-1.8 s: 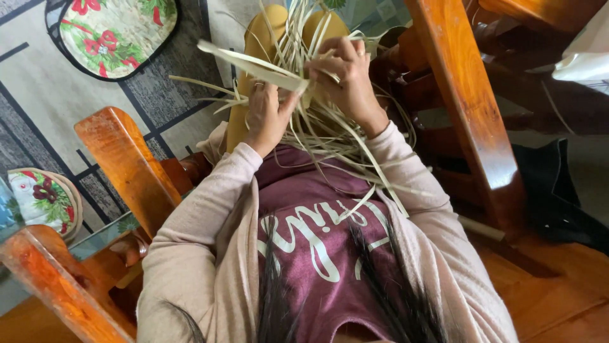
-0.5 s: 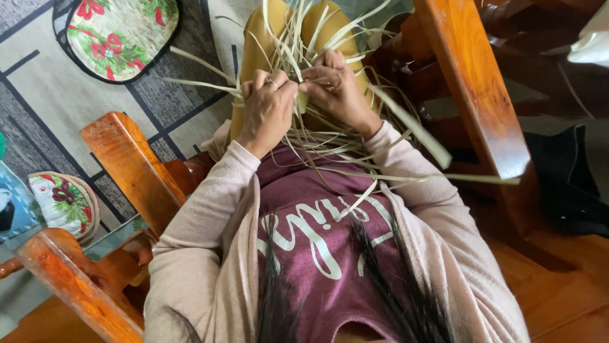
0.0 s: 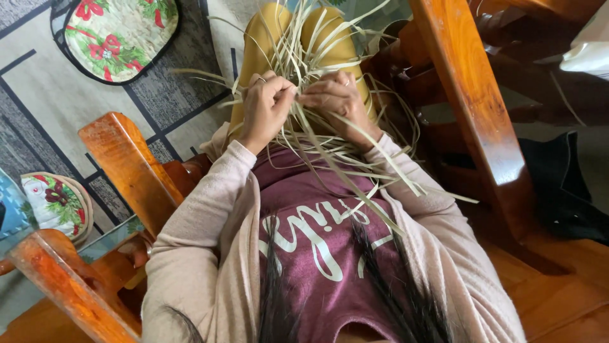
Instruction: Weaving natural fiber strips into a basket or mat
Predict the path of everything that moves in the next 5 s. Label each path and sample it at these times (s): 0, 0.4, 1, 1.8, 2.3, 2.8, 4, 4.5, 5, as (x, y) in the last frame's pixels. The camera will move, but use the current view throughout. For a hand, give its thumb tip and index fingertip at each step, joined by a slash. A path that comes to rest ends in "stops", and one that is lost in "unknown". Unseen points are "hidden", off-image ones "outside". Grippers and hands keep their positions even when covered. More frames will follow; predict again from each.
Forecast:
partly woven piece of pale fiber strips: (298, 91) (300, 90) (304, 95) (305, 86) (293, 84) (273, 80) (265, 64) outside (308, 24)
left hand: (295, 91)/(295, 96) (298, 94)/(292, 101) (306, 96)/(302, 97) (296, 89)/(291, 97) (275, 76)/(277, 86) (247, 66)/(238, 64) (253, 88)/(245, 110) (323, 36)/(314, 19) (303, 68)/(315, 40)
right hand: (309, 101)/(304, 99) (302, 87)/(314, 85) (303, 92)/(294, 79) (337, 86)/(347, 82) (294, 149)/(311, 63) (309, 118)/(303, 118) (314, 121)/(312, 107) (349, 83)/(338, 59) (337, 108)/(322, 84)

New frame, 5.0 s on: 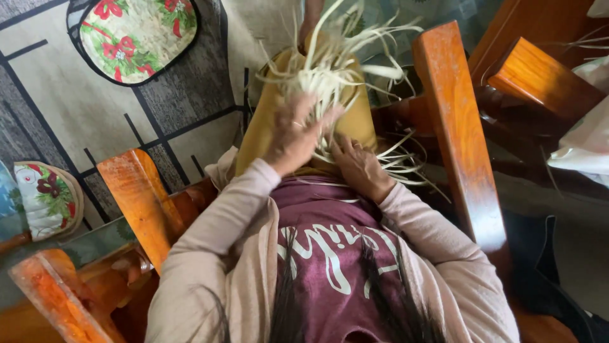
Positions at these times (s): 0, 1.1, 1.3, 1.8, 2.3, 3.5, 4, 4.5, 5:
partly woven piece of pale fiber strips: (325, 86) (333, 84) (332, 81) (341, 100) (332, 101) (335, 98) (329, 111) (302, 105) (324, 113)
left hand: (315, 124)/(331, 107) (320, 78)/(319, 82) (315, 77)/(317, 78) (319, 106)/(322, 105) (316, 104)/(314, 103) (337, 101)/(320, 92) (335, 123)/(327, 114) (292, 110)/(293, 97) (316, 124)/(315, 115)
right hand: (342, 161)/(331, 137) (308, 126)/(301, 117) (328, 143)/(317, 139) (351, 116)/(359, 107) (329, 121)/(332, 114) (354, 111)/(357, 90) unknown

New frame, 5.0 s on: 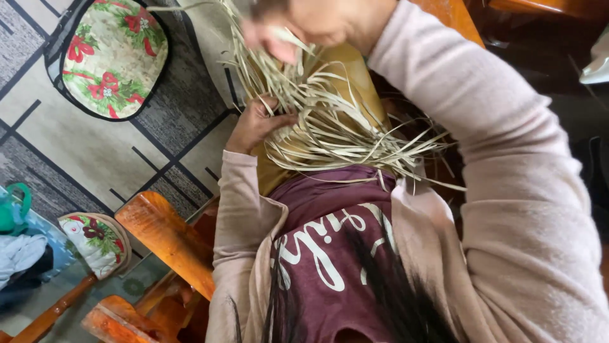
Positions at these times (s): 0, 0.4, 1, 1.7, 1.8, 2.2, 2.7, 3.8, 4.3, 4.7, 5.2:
partly woven piece of pale fiber strips: (300, 110) (293, 116) (295, 121) (298, 117) (303, 114) (299, 110) (290, 117) (298, 116) (297, 117) (301, 112) (301, 112)
left hand: (297, 120)/(296, 108) (283, 128)/(282, 126) (286, 136)/(283, 130) (302, 126)/(289, 125) (304, 121)/(297, 116) (291, 98)/(284, 81) (270, 128)/(269, 124) (285, 124)/(271, 116) (305, 126)/(271, 104) (296, 120)/(294, 110) (291, 99)/(289, 102)
right hand: (335, 43)/(252, 47) (256, 38)/(218, 43) (315, 117)/(319, 118) (320, 111)/(329, 120) (325, 104)/(328, 113) (317, 118)/(318, 119) (313, 116)/(313, 118) (311, 121)/(314, 123) (314, 123)/(319, 115) (315, 130)/(307, 112) (320, 130)/(310, 115)

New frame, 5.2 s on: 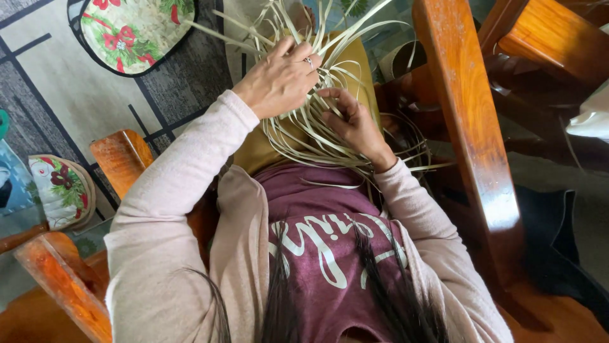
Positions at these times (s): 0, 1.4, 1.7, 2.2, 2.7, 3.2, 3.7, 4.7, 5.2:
partly woven piece of pale fiber strips: (310, 93) (310, 102) (308, 95) (303, 102) (315, 110) (305, 108) stops
left hand: (304, 79)/(301, 83) (305, 115)/(298, 112) (293, 104)/(295, 105) (290, 98)/(288, 99) (309, 112)/(304, 118) (303, 106)/(303, 111) (299, 105)/(301, 107) (301, 115)/(295, 114) (306, 111)/(302, 110)
right hand: (324, 114)/(318, 96) (303, 84)/(309, 88) (306, 17)/(308, 9) (310, 101)/(317, 98) (318, 98)/(336, 107) (275, 38)/(303, 31) (304, 96)/(305, 98) (295, 95)/(307, 99) (302, 96)/(312, 99)

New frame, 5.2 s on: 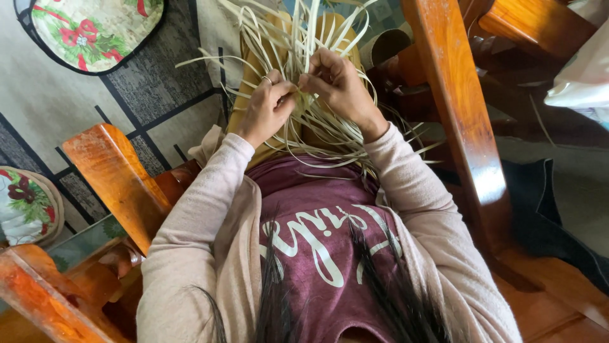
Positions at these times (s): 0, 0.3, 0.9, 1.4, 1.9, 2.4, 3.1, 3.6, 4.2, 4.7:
partly woven piece of pale fiber strips: (301, 91) (299, 92) (309, 91) (308, 94) (304, 78) (306, 86) (305, 99) (306, 102) (299, 97) (302, 98)
left hand: (298, 97)/(294, 97) (291, 95)/(292, 95) (300, 93)/(299, 93) (308, 106)/(299, 107) (304, 99)/(301, 100) (301, 89)/(297, 97) (306, 100)/(302, 100) (305, 103)/(299, 109) (295, 89)/(282, 99) (309, 102)/(299, 104)
right hand: (299, 78)/(309, 80) (305, 110)/(308, 113) (308, 115)/(308, 108) (321, 76)/(318, 82) (305, 86)/(306, 85) (303, 104)/(305, 98) (306, 111)/(304, 111) (322, 28)/(295, 33) (299, 75)/(301, 76) (294, 85)/(304, 91)

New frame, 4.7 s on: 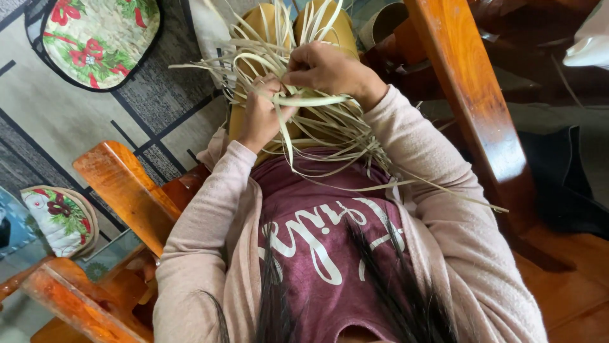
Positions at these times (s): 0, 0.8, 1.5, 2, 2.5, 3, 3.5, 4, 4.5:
partly woven piece of pale fiber strips: (293, 93) (294, 97) (297, 98) (305, 103) (299, 101) (309, 98) (305, 96) (306, 104) (310, 106)
left hand: (302, 96)/(291, 100) (291, 92)/(285, 99) (289, 92)/(287, 95) (316, 107)/(306, 106) (301, 98)/(296, 100) (304, 94)/(300, 94) (300, 94)/(296, 95) (307, 105)/(296, 114) (306, 102)/(299, 113)
right hand: (283, 80)/(294, 85) (296, 111)/(307, 109) (302, 110)/(300, 109) (303, 83)/(291, 80) (288, 86)/(300, 87) (327, 80)/(333, 69) (307, 109)/(308, 112) (311, 120)/(309, 120) (324, 100)/(317, 99)

